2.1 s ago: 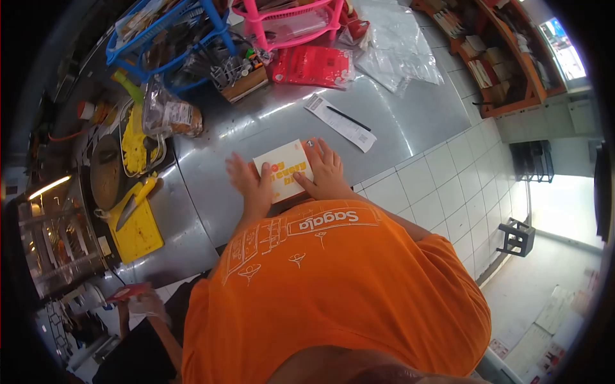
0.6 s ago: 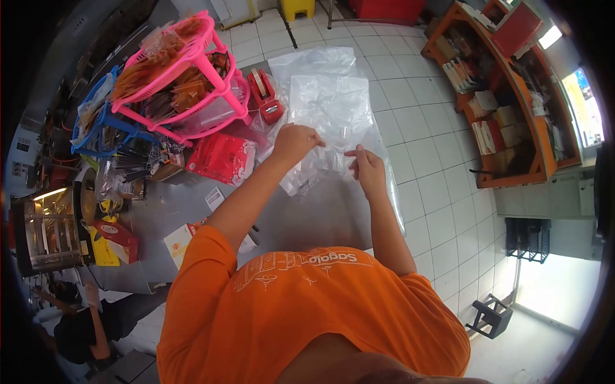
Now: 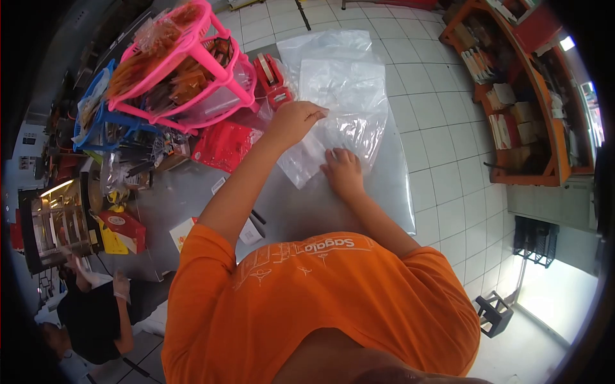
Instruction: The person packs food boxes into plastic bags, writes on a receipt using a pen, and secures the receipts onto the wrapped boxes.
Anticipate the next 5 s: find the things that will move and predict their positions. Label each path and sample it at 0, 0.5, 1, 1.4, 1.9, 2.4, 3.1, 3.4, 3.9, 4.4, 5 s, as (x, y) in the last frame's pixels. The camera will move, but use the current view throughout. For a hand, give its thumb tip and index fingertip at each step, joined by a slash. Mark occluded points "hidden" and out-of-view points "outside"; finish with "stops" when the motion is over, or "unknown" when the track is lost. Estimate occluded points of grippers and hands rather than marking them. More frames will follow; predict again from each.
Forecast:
large clear plastic bag: (312, 154) (318, 159) (320, 198) (274, 227) (269, 309) (238, 335) (243, 323) (237, 325) (246, 332) (236, 336) (247, 342)
left hand: (323, 116)/(323, 113) (324, 133)/(322, 129) (264, 197)/(315, 185) (194, 266)/(248, 255) (223, 345)/(229, 327) (234, 352)/(235, 345) (220, 346)/(218, 351) (216, 342)/(212, 340) (224, 345)/(224, 343) (241, 352)/(213, 338) (225, 358)/(225, 350)
right hand: (323, 169)/(328, 154) (318, 178)/(334, 181) (370, 158)/(363, 151) (363, 203)/(355, 183) (311, 305)/(310, 291) (236, 355)/(238, 344) (267, 324)/(273, 323) (252, 330)/(246, 329) (248, 343)/(264, 340) (233, 353)/(237, 347) (257, 339)/(249, 337)

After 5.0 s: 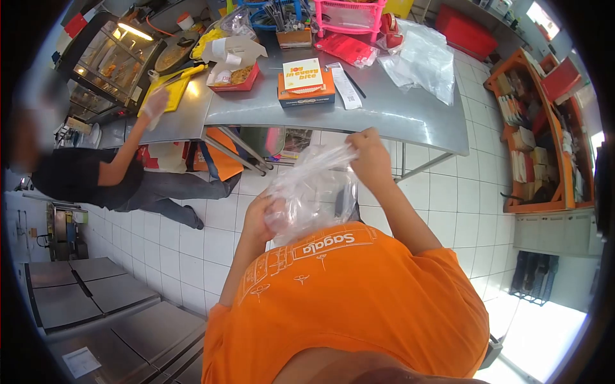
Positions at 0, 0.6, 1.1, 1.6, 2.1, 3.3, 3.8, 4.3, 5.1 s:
stack of cream and orange food boxes: (305, 82) (305, 82) (305, 82) (305, 82) (305, 82) (386, 83) (392, 83) (392, 83) (408, 101)
large clear plastic bag: (312, 190) (316, 183) (354, 146) (383, 108) (381, 101) (381, 101) (381, 101) (401, 76) (415, 76)
left hand: (275, 196)/(283, 183) (256, 176)/(260, 174) (319, 137)/(314, 147) (359, 86)/(353, 101) (281, 68)/(274, 75) (377, 72)/(376, 78) (348, 99)/(333, 100) (357, 45)/(360, 50) (428, 95)/(419, 72)
right hand: (356, 151)/(351, 142) (374, 181)/(366, 175) (389, 143)/(398, 124) (383, 104)/(380, 91) (340, 53)/(338, 63) (395, 78)/(404, 86) (422, 82)/(430, 81) (445, 65)/(439, 71) (427, 56)/(426, 58)

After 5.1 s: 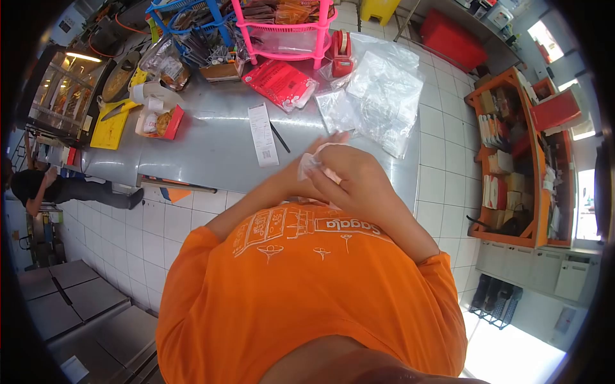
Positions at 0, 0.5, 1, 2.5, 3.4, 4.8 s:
stack of cream and orange food boxes: (317, 187) (335, 182) (238, 128) (197, 147) (197, 147) (174, 95)
large clear plastic bag: (317, 171) (336, 158) (213, 111) (170, 133) (160, 145) (166, 98)
left hand: (339, 188)/(340, 145) (328, 153)/(331, 154) (190, 98)/(198, 96) (111, 142)/(125, 134) (132, 142)/(132, 140) (130, 47)/(147, 50)
right hand: (314, 173)/(318, 168) (415, 137)/(404, 141) (381, 159)/(377, 160) (312, 63)/(315, 66) (299, 86)/(311, 66) (173, 107)/(149, 97)

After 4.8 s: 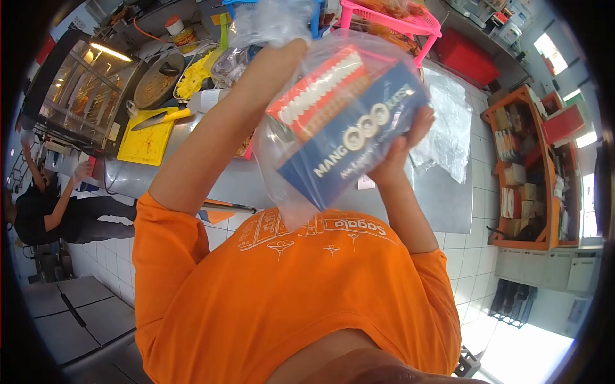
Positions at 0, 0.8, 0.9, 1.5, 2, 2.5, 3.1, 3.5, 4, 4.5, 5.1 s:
stack of cream and orange food boxes: (344, 120) (309, 144) (294, 159) (300, 173) stops
large clear plastic bag: (332, 120) (318, 148) (309, 151) (305, 162) (290, 158) (297, 170) (293, 165) (293, 162) (287, 158) stops
thin white cable tie: hidden hidden hidden hidden (308, 112) (295, 144) (310, 145) (309, 150) (296, 166) stops
left hand: (306, 37)/(304, 50) (292, 150)/(310, 133) (290, 147)/(306, 129) (298, 165)/(294, 154) (290, 157)/(288, 147) (283, 164)/(286, 152) (288, 164)/(288, 153) (289, 160)/(289, 151) (292, 157)/(288, 163) stops
right hand: (349, 135)/(392, 130) (360, 111)/(332, 117) (343, 99)/(324, 105) (306, 74)/(311, 70) (318, 112)/(323, 106) (299, 156)/(301, 150) (316, 150)/(313, 147) (309, 155)/(309, 152) (299, 170)/(303, 167) stops

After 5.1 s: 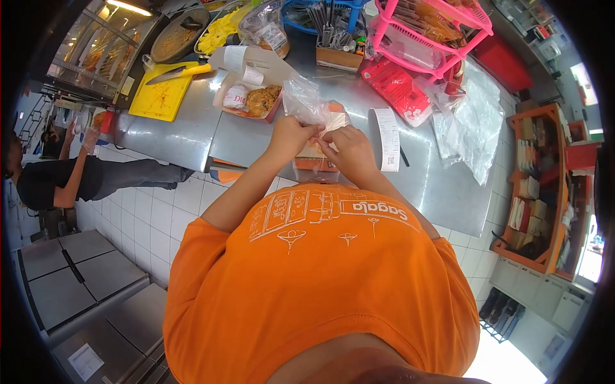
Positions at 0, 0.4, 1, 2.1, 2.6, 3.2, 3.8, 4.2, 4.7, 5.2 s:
large clear plastic bag: (312, 125) (313, 124) (315, 127) (331, 143) stops
white paper receipt: (388, 139) (388, 139) (388, 139) (356, 137) (362, 141) (358, 137) stops
small clear plastic wrapper: (434, 95) (434, 95) (434, 95) (434, 95) (434, 95) (434, 95) (393, 90) (383, 89) stops
strip of clear tape: hidden hidden hidden hidden hidden hidden hidden hidden (467, 82) (462, 108)
left hand: (322, 128)/(315, 133) (321, 126)/(318, 131) (322, 124)/(318, 133) (370, 170)/(360, 171) (363, 151)/(343, 112) (365, 149)/(349, 111) stops
right hand: (323, 144)/(329, 141) (326, 138)/(326, 134) (365, 131)/(364, 127) (353, 131)/(358, 125) (384, 142)/(384, 134) (458, 78)/(462, 86) (401, 122)/(394, 112) (465, 80)/(461, 81) (471, 83)/(469, 86) (465, 114)/(459, 118)

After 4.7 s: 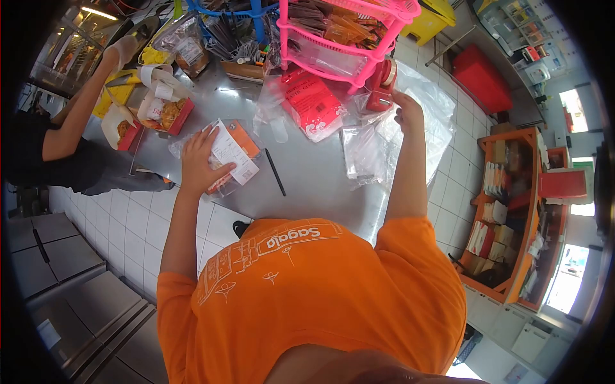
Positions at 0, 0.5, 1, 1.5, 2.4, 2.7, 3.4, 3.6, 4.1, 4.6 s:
strip of clear tape: (389, 90) (384, 121) (381, 116) (374, 116) (204, 169) (222, 155) (227, 156) (233, 152) (243, 134) (262, 129)
right hand: (394, 91)/(392, 95) (386, 128)/(381, 133) (384, 122)/(381, 123) (372, 115)/(371, 117) (210, 176)/(210, 175) (224, 160)/(230, 150) (229, 161)/(239, 135) (235, 157)/(243, 140) (242, 144)/(246, 134) (256, 135)/(270, 126)

